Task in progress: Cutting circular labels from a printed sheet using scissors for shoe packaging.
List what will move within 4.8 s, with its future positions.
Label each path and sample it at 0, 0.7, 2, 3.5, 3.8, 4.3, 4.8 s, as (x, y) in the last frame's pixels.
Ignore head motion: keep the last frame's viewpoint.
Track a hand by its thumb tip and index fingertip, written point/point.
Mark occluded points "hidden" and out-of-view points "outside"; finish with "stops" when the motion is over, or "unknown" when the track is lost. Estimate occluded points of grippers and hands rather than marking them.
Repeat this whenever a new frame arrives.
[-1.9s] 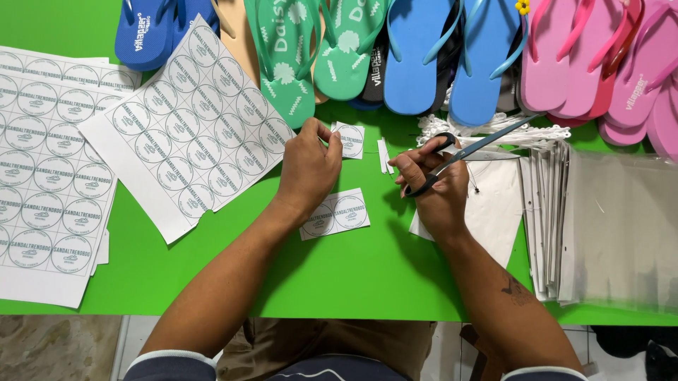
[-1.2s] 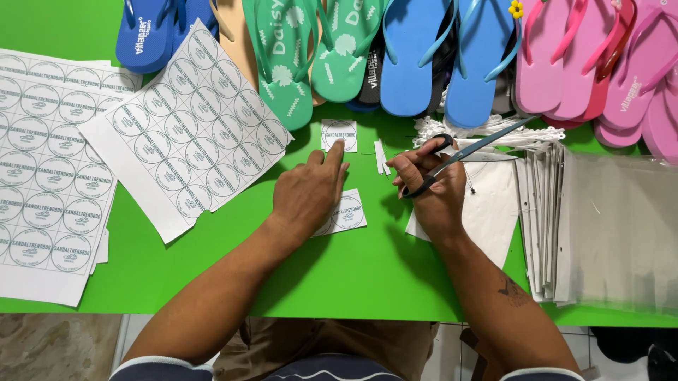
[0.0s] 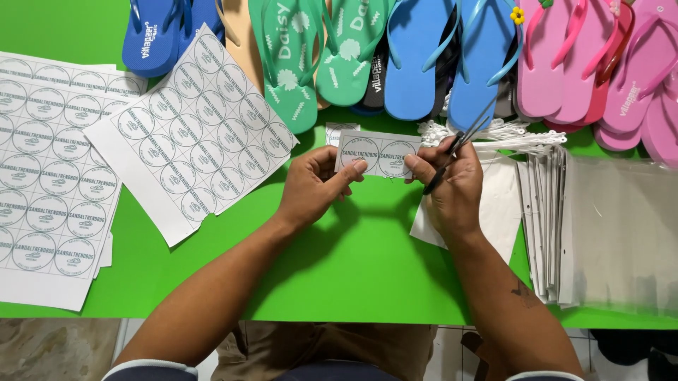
black-handled scissors: (456, 151) (452, 145) (376, 195) (373, 191) stops
two-label paper strip: (378, 155) (370, 147) (347, 131) (362, 139) stops
left hand: (364, 166)/(357, 163) (364, 160)/(356, 164) (335, 144)/(339, 147) (355, 153)/(356, 152) stops
right hand: (411, 156)/(441, 150) (410, 158)/(438, 145) (366, 228)/(363, 233) (355, 222)/(378, 236) stops

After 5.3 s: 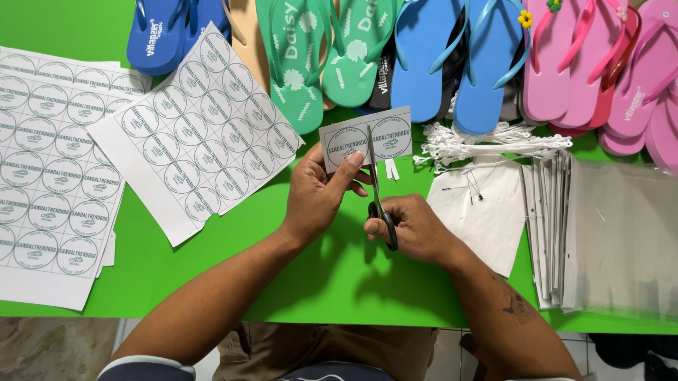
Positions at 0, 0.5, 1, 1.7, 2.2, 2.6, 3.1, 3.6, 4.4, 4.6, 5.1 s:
black-handled scissors: (375, 188) (375, 188) (375, 188) (371, 188) (369, 190) (369, 190) (370, 190) (370, 190) (370, 189) (368, 188) (362, 193)
square paper label with round logo: hidden hidden hidden hidden hidden hidden hidden hidden (384, 147) (381, 148) (371, 153)
square paper label with round logo: hidden hidden hidden hidden hidden hidden hidden hidden (338, 159) (337, 160) (326, 168)
left hand: (360, 154)/(360, 150) (359, 153)/(360, 150) (359, 152)/(359, 149) (348, 142)/(345, 145) (343, 139)/(341, 147) (342, 140)/(340, 148) (344, 143)/(342, 152) (348, 145)/(345, 153) (350, 148)/(346, 154) (347, 145)/(344, 147) (363, 156)/(341, 137)

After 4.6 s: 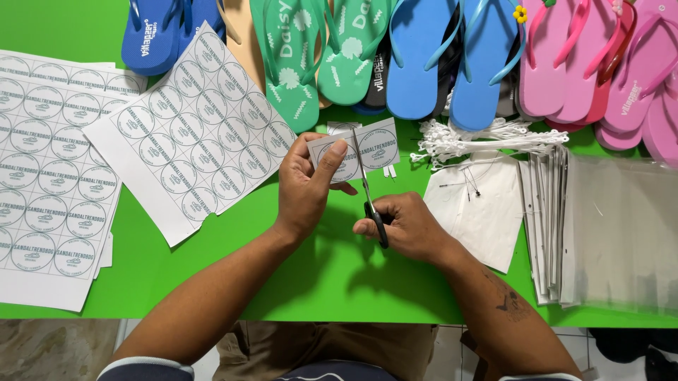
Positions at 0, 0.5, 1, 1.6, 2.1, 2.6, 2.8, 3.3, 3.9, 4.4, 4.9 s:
black-handled scissors: (366, 186) (359, 191) (397, 173) (468, 154) (490, 158) (454, 171) (462, 170) (453, 174) (395, 179) (373, 193) (373, 191)
square paper label with round logo: (377, 145) (367, 151) (327, 123) (398, 151) (415, 140) (377, 167) (377, 167) (372, 161) (336, 131) (337, 132) (347, 141)
square paper label with round logo: (333, 158) (322, 166) (288, 147) (339, 182) (348, 208) (354, 202) stops
left hand: (342, 143)/(340, 145) (359, 154)/(336, 135) (314, 124)/(293, 115) (354, 162)/(353, 162) (359, 197)/(360, 191) (369, 176)/(360, 178) (371, 175)/(361, 179) (376, 176)/(363, 168) (340, 140)/(337, 147) (341, 143)/(338, 150) (350, 150)/(346, 158)
right hand: (357, 223)/(373, 235) (353, 228)/(374, 239) (371, 196)/(377, 215) (418, 154)/(444, 148) (432, 146)/(458, 144) (391, 171)/(417, 162) (402, 164)/(427, 155) (389, 174)/(414, 164) (371, 204)/(365, 213) (361, 221)/(367, 242) (360, 220)/(365, 243)

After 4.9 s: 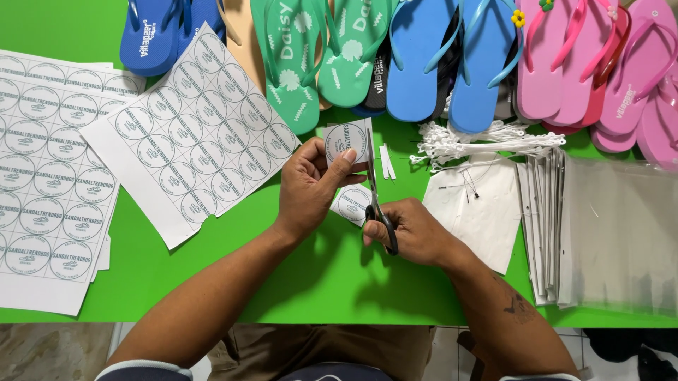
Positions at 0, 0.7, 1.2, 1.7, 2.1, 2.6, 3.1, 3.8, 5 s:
square paper label with round logo: (349, 142) (349, 143) (348, 142) (347, 142) (345, 141) (337, 148) (334, 150) (333, 150) (338, 155)

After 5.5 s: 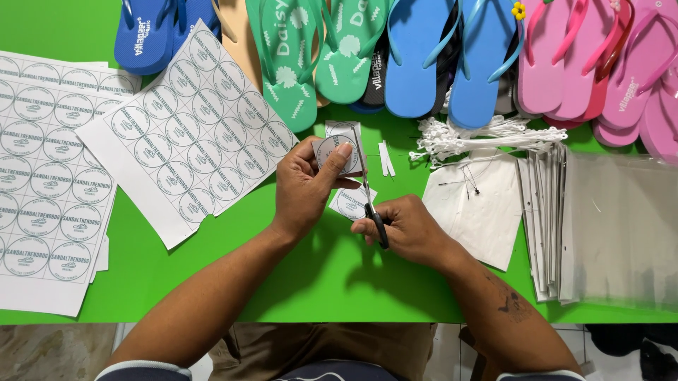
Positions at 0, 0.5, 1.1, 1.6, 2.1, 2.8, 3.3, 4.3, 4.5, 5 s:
black-handled scissors: (367, 185) (380, 184) (420, 163) (465, 164) (455, 157) (473, 149) (454, 156) (472, 149) (458, 145) (431, 140)
square paper label with round logo: (337, 153) (340, 153) (350, 161) (362, 156) (382, 153) (370, 142) (373, 142) (407, 128) (391, 139) (377, 153)
left hand: (346, 148)/(344, 156) (351, 144)/(350, 151) (352, 160)/(347, 154) (357, 151)/(362, 150) (330, 140)/(354, 145) (353, 151)/(351, 155) (357, 153)/(353, 153) (348, 151)/(351, 152) (349, 154)/(351, 155) (358, 166)/(365, 165)
right hand: (351, 221)/(368, 243) (358, 204)/(360, 243) (381, 181)/(366, 160) (413, 160)/(412, 157) (395, 163)/(424, 156) (417, 148)/(433, 148) (398, 160)/(422, 153) (419, 146)/(446, 145) (406, 155)/(433, 149) (393, 168)/(419, 159)

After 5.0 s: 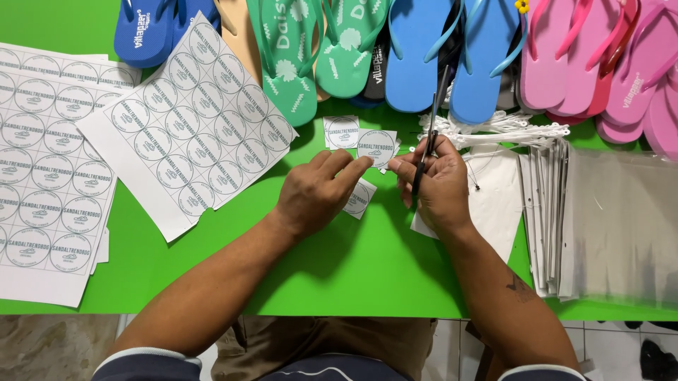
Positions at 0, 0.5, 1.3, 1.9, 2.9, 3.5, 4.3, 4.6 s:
black-handled scissors: (431, 135) (433, 131) (434, 133) (433, 132) (436, 136) (438, 135) (426, 153) (437, 159)
square paper label with round logo: (376, 148) (344, 126) (341, 130) stops
square paper label with round logo: (358, 198) (358, 198) (358, 198) (354, 198) (357, 207) (363, 186) (352, 152) (366, 163)
left hand: (357, 161)/(364, 159) (340, 139)/(342, 142) (328, 152)/(334, 146) (359, 211)/(349, 174) (355, 223)/(352, 181) (366, 185)/(359, 161) (357, 149)/(347, 149) (371, 157)/(363, 158)
right hand: (392, 163)/(418, 154) (395, 155)/(419, 151) (398, 155)/(421, 150) (398, 155)/(421, 150) (397, 152)/(417, 149) (396, 156)/(412, 151) (392, 171)/(377, 172) (380, 170)/(386, 168)

